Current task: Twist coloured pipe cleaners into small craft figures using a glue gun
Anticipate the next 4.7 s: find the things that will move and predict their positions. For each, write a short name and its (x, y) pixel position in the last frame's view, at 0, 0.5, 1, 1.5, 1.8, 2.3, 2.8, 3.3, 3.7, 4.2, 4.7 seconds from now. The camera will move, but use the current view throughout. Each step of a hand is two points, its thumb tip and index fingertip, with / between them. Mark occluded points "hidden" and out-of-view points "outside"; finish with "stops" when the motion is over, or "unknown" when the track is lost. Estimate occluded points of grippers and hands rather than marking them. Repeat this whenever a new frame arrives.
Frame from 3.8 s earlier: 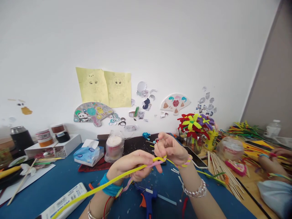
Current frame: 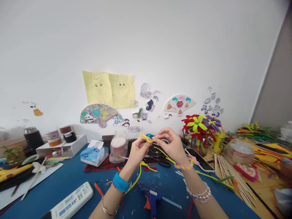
yellow pipe cleaner: (166, 156) (149, 176) (148, 166) (122, 143) (127, 161) (121, 155) (124, 178) (131, 176) (156, 203) (158, 217) (192, 150)
pink pipe cleaner: (125, 158) (122, 146) (122, 144) (121, 153) (121, 160) (134, 172) (111, 154) (141, 141) (138, 140) (143, 143) (150, 157)
left hand: (152, 141)/(150, 142) (148, 146)/(152, 143) (149, 142)/(146, 150) (149, 139)/(150, 136) (147, 142)/(150, 143) (152, 148)/(149, 151) (151, 146)/(145, 150) (151, 142)/(149, 142) (144, 140)/(146, 141) (149, 145)/(150, 148) (163, 165)/(162, 167)
right hand: (155, 139)/(160, 135) (154, 139)/(160, 136) (151, 141)/(155, 140) (152, 138)/(158, 137) (152, 139)/(158, 137) (153, 141)/(159, 137) (151, 140)/(156, 138) (149, 139)/(154, 136) (147, 144)/(147, 141) outside (190, 146)/(180, 146)

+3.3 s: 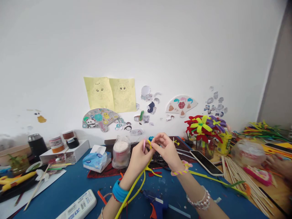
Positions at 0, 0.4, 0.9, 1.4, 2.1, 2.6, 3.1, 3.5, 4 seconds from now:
yellow pipe cleaner: (135, 184) (163, 214) outside (198, 154) (186, 138) (190, 136) (181, 136) (182, 143) hidden
pink pipe cleaner: (144, 145) (141, 145) (146, 147) (154, 163) outside outside outside (132, 213) (132, 199)
left hand: (154, 146)/(152, 147) (146, 144)/(148, 145) (152, 150)/(153, 152) (168, 171)/(167, 173) (178, 163)/(177, 171) (182, 168)/(178, 177) (161, 159)/(161, 164) (169, 164)/(163, 169) (153, 147)/(151, 152)
right hand: (152, 144)/(156, 140) (150, 149)/(150, 145) outside (196, 150)/(185, 150) (187, 132)/(189, 133) (189, 131)/(191, 133) (180, 129)/(184, 134) (178, 131)/(176, 132) (152, 147)/(148, 144)

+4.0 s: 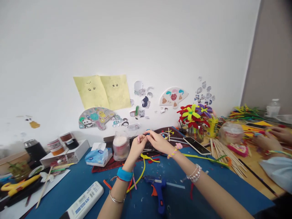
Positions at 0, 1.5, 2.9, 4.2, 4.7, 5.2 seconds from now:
yellow pipe cleaner: hidden (161, 155) (163, 154) (166, 149) (191, 167) (166, 151)
pink pipe cleaner: (134, 180) (134, 179) (147, 163) hidden (172, 138) (163, 156)
left hand: (149, 137)/(147, 141) (141, 132)/(145, 138) (144, 136)/(146, 133) (145, 143)/(143, 146) (141, 138)/(142, 143) (141, 143)/(143, 142)
right hand: (148, 136)/(144, 135) (147, 126)/(142, 128) (146, 134)/(145, 127) (145, 144)/(140, 129) (146, 138)/(139, 126) (145, 144)/(141, 131)

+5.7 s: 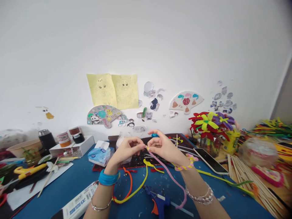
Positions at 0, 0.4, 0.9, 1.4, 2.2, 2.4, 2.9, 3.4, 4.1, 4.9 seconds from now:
yellow pipe cleaner: (195, 170) (172, 167) (195, 170) (172, 166) (153, 150) (146, 143) (145, 141) (177, 163) (161, 159) outside
pink pipe cleaner: (170, 174) (165, 171) (163, 175) (162, 173) (165, 172) (166, 174) (160, 172) (146, 143) (148, 165) hidden
left hand: (146, 146)/(143, 149) (145, 151)/(145, 152) (142, 145)/(140, 149) (146, 149)/(145, 148) (144, 138)/(143, 142) (143, 137)/(142, 141) (141, 135)/(140, 138) (132, 132)/(133, 132) (126, 133)/(124, 133) (145, 138)/(142, 142)
right hand: (148, 150)/(148, 135) (147, 154)/(146, 138) (147, 147)/(146, 135) (147, 151)/(147, 136) (149, 143)/(145, 137) (146, 145)/(145, 142) (143, 144)/(144, 139) (145, 149)/(139, 151) (179, 145)/(176, 152) (282, 152)/outside

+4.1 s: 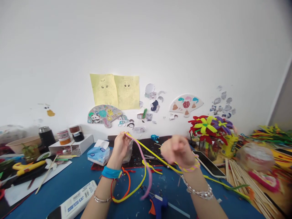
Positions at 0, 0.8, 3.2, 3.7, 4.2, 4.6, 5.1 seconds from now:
yellow pipe cleaner: (161, 160) outside hidden hidden outside outside hidden
white tissue: (102, 144) (102, 144) (70, 152) (144, 175) (267, 212) stops
left hand: (127, 133)/(125, 133) (145, 138)/(143, 142) outside unknown
right hand: (179, 146)/(175, 152) (275, 156)/outside (77, 146)/(81, 143) unknown

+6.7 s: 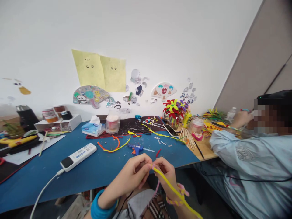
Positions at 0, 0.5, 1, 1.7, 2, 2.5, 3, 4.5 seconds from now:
yellow pipe cleaner: (173, 190) (182, 190) (160, 157) (163, 171) (185, 188) (167, 164) (188, 168) (197, 188)
pink pipe cleaner: (158, 186) (157, 166) (152, 172) (155, 170) (158, 172) (155, 181) (162, 177) hidden
left hand: (152, 163)/(151, 170) (140, 171)/(141, 177) (130, 155)/(134, 156) (145, 173)/(144, 176) (149, 198)/(149, 202) (141, 158)/(142, 162) (147, 164)/(150, 169) (155, 190)/(157, 198)
right hand: (152, 165)/(153, 170) (158, 165)/(158, 168) (163, 179)/(151, 177) (157, 167)/(157, 174) (164, 166)/(160, 168) (170, 193)/(159, 194) unknown

